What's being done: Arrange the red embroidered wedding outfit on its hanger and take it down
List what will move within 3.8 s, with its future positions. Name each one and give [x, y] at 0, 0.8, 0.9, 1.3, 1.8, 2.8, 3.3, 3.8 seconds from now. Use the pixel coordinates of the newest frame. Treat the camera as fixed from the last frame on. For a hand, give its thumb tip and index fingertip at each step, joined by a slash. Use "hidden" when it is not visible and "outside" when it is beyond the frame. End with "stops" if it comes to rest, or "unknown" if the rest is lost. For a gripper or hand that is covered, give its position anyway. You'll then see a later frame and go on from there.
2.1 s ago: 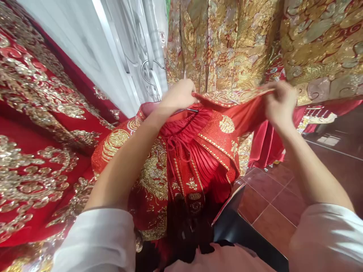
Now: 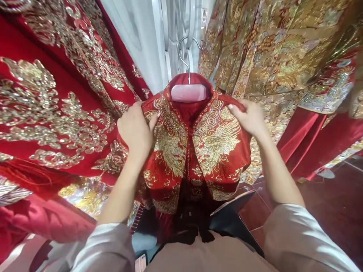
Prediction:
red jacket with gold phoenix embroidery: [192, 147] [195, 149] [195, 148] [190, 143] [188, 136] [191, 144] stops
right hand: [230, 106]/[229, 107] [214, 198]/[210, 193] [203, 201]/[198, 193] [193, 185]/[192, 175] [211, 198]/[212, 192] [195, 211]/[198, 206] [193, 206]/[197, 203] [196, 208]/[197, 210]

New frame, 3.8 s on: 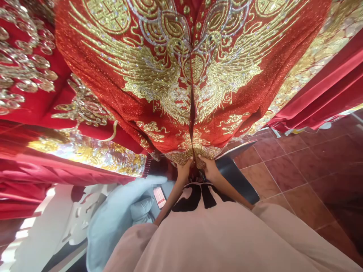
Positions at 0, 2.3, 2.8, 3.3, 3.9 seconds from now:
red jacket with gold phoenix embroidery: [192, 87] [188, 94] [188, 88] [190, 88] [192, 85]
right hand: [197, 156]/[198, 158] [189, 153]/[190, 156] [190, 155]/[191, 159] [191, 146]/[192, 149] outside/[212, 35]

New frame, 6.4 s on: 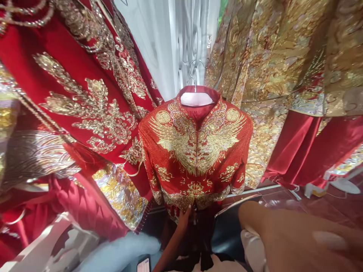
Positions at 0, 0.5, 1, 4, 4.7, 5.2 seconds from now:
red jacket with gold phoenix embroidery: [196, 151] [196, 152] [192, 152] [246, 231] stops
red pleated skirt with gold trim: hidden hidden [200, 194] [194, 158] [198, 162] [196, 164]
left hand: [191, 204]/[193, 210] [193, 209]/[196, 218] [171, 178]/[174, 178] [189, 192]/[185, 191] [195, 151]/[197, 146] [192, 154]/[196, 155]

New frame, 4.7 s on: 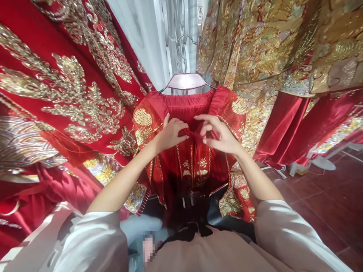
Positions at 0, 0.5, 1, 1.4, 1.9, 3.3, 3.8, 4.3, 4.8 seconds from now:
red pleated skirt with gold trim: [192, 147] [190, 150] [189, 152] [190, 149] [189, 151] [189, 160] [187, 176] [194, 167] [187, 154]
left hand: [187, 136]/[189, 132] [185, 139]/[189, 140] [183, 141]/[188, 143] [184, 141]/[188, 143] [176, 141]/[179, 143] [142, 118]/[140, 117] [157, 149]/[155, 147] [149, 129]/[151, 131] [127, 73]/[126, 64]
right hand: [202, 140]/[193, 121] [192, 146]/[189, 146] [192, 143]/[192, 140] [188, 144]/[189, 146] [191, 162]/[193, 167] [243, 111]/[241, 111] [243, 116]/[236, 122] [264, 93]/[265, 95] unknown

